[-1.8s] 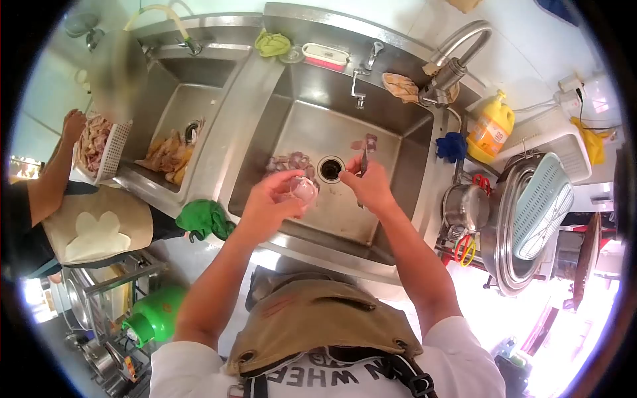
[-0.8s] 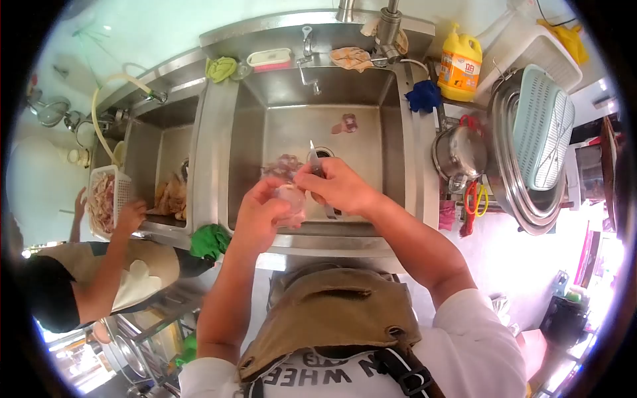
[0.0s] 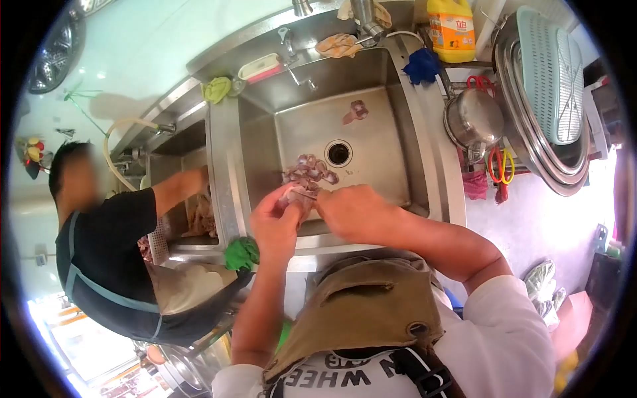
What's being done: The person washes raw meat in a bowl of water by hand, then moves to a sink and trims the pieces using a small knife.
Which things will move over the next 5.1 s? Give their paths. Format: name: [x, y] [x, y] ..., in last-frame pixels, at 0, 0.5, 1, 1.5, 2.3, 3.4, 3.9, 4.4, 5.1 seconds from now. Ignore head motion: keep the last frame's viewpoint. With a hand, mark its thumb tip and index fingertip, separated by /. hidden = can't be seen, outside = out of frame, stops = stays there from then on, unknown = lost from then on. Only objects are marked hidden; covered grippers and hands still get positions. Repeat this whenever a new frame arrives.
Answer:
small steel knife: [314, 198] [309, 200] [306, 199] [314, 190] [319, 190] [318, 183] [314, 185] [300, 200] [286, 207]
pale pink piece of raw meat: [297, 200] [294, 198] [292, 199] [295, 201] [303, 203] [301, 194] [298, 193] [281, 197] [271, 204]
left hand: [297, 200]/[293, 184] [293, 198]/[291, 184] [288, 198]/[289, 186] [292, 199]/[296, 188] [298, 203]/[307, 192] [299, 198]/[298, 179] [298, 198]/[301, 180] [284, 205]/[284, 188] [270, 201]/[271, 193]
right hand: [321, 211]/[331, 208] [319, 211]/[327, 206] [318, 214]/[323, 208] [332, 208]/[331, 200] [343, 205]/[341, 197] [330, 203]/[331, 194] [327, 208]/[325, 197] [302, 209]/[314, 204] [290, 213]/[293, 212]

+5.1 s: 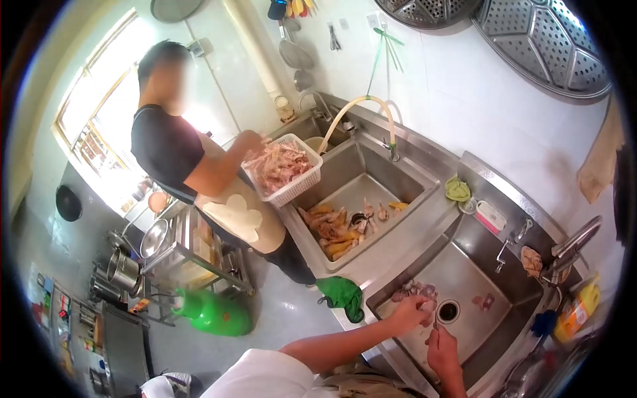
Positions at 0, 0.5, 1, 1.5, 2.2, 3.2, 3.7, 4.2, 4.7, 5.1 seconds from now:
small steel knife: [436, 325] [441, 325] [444, 325] [449, 330] [451, 331] [455, 332] [455, 331] [453, 328] [465, 330] [468, 331]
pale pink piece of raw meat: [426, 310] [445, 316] [449, 315] [453, 314] [453, 316] [454, 318] [455, 318] [452, 316] [448, 321] [448, 322]
left hand: [431, 310]/[433, 305] [441, 321]/[446, 312] [444, 319]/[452, 313] [446, 320]/[456, 307] [448, 321]/[455, 309] [453, 319]/[457, 313] [451, 322]/[456, 314] [448, 320]/[452, 314] [448, 324]/[449, 315] [446, 325]/[447, 315]
right hand: [435, 332]/[432, 331] [441, 340]/[444, 338] [444, 340]/[447, 339] [448, 345]/[450, 343] [450, 347]/[452, 346] [454, 349]/[456, 348] [451, 347]/[454, 347] [450, 345]/[454, 343] [458, 328]/[455, 330] [459, 332]/[456, 332]

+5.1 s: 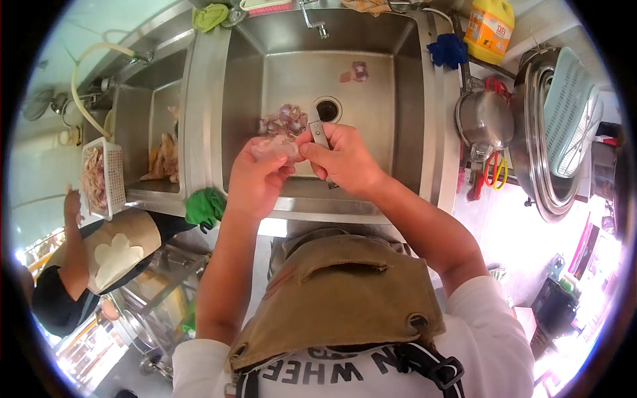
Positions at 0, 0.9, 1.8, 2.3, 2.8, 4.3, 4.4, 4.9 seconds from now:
small steel knife: [318, 134] [299, 152] [308, 142] [326, 130] [341, 121] [306, 153] [303, 157] [304, 158]
pale pink piece of raw meat: [278, 150] [265, 142] [281, 150] [291, 155] [299, 161] [288, 167] stops
left hand: [279, 156]/[274, 141] [274, 144]/[259, 142] [288, 155]/[277, 141] [289, 164]/[290, 144] [300, 167]/[314, 154] [293, 182]/[296, 144] [292, 183]/[294, 145] [290, 184]/[289, 140]
right hand: [304, 150]/[303, 150] [314, 172]/[317, 169] [311, 155]/[315, 154] [304, 141]/[303, 134] [312, 139]/[318, 126] [315, 172]/[320, 167] stops

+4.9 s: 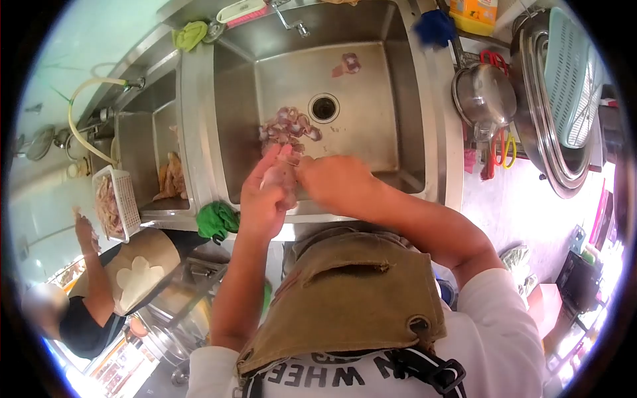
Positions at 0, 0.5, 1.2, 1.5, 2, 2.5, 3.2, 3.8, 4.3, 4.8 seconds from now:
small steel knife: [296, 164] [296, 166] [298, 167] [293, 177] [303, 166] [317, 139] [315, 122] [308, 162] [302, 160] [315, 141]
left hand: [284, 192]/[279, 148] [285, 194]/[276, 147] [282, 191]/[276, 146] [280, 189]/[278, 145] [275, 183]/[276, 143] [273, 182]/[278, 141] [295, 184]/[299, 164] [292, 187]/[299, 159] [284, 188]/[291, 151] [282, 190]/[294, 149]
right hand: [308, 176]/[317, 172] [315, 175]/[319, 170] [312, 184]/[316, 175] [309, 189]/[313, 181] [311, 179]/[319, 176] [299, 151]/[303, 160] [298, 142]/[303, 142] [322, 180]/[324, 173] [318, 179]/[321, 174] [322, 163]/[324, 159]

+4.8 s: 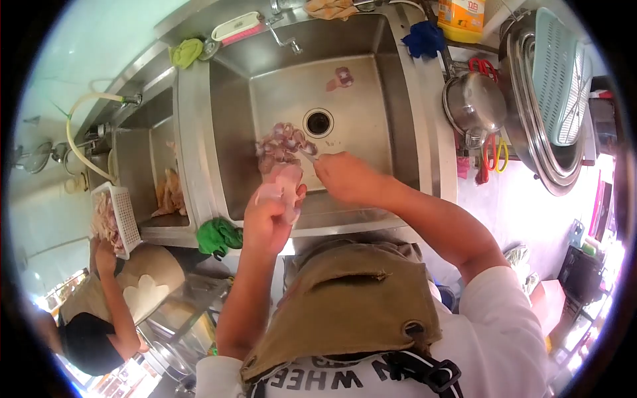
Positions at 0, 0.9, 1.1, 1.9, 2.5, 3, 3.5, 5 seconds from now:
small steel knife: [312, 157] [310, 142] [301, 182] [303, 174] [298, 186] [310, 163] [324, 134] [332, 153]
left hand: [282, 206]/[292, 166] [295, 189]/[301, 182] [292, 190]/[297, 178] [286, 200]/[287, 169] [278, 197]/[284, 166] [285, 197]/[280, 163] [276, 192]/[282, 175] [287, 216]/[286, 183]
right hand: [319, 178]/[321, 175] [301, 162]/[306, 163] [312, 191]/[319, 188] [310, 195]/[320, 190] [306, 193]/[319, 191] [305, 180]/[315, 186] [303, 147]/[309, 154] [308, 167]/[308, 179]

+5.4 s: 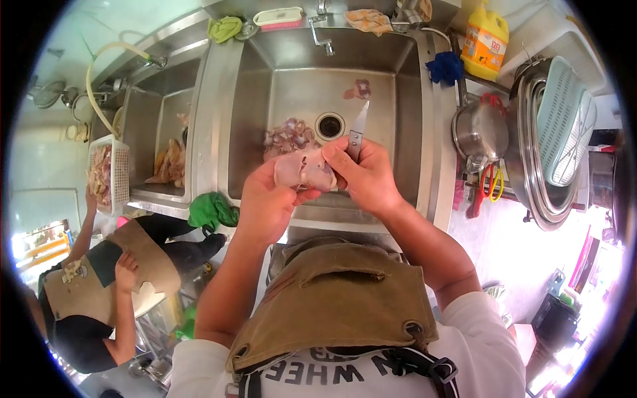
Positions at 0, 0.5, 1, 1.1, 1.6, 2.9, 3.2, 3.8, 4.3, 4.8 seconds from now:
small steel knife: [355, 138] [326, 130] [349, 134] [353, 141] [371, 151] [317, 157] [321, 165] [352, 147] [343, 165] [367, 147]
pale pink piece of raw meat: [305, 169] [312, 165] [285, 158] [283, 161] hidden hidden hidden hidden hidden hidden
purple and white piece of raw meat: hidden hidden hidden hidden [306, 150] [305, 146] [312, 159] [302, 152] [310, 149] [307, 163]
left hand: [301, 184]/[302, 155] [307, 157]/[312, 157] [275, 138]/[281, 144] [276, 144]/[279, 150] [309, 156]/[307, 150] [302, 139]/[311, 146] [307, 144]/[313, 152] [281, 148]/[297, 142] [289, 161]/[299, 148] [279, 168]/[297, 148]
right hand: [328, 150]/[324, 158] [308, 137]/[315, 152] [334, 139]/[332, 140] [338, 144]/[337, 146] [357, 156]/[355, 160] [320, 163]/[318, 149] [328, 168]/[326, 158] [336, 151]/[340, 165] [320, 172]/[325, 165] [351, 158]/[353, 170]

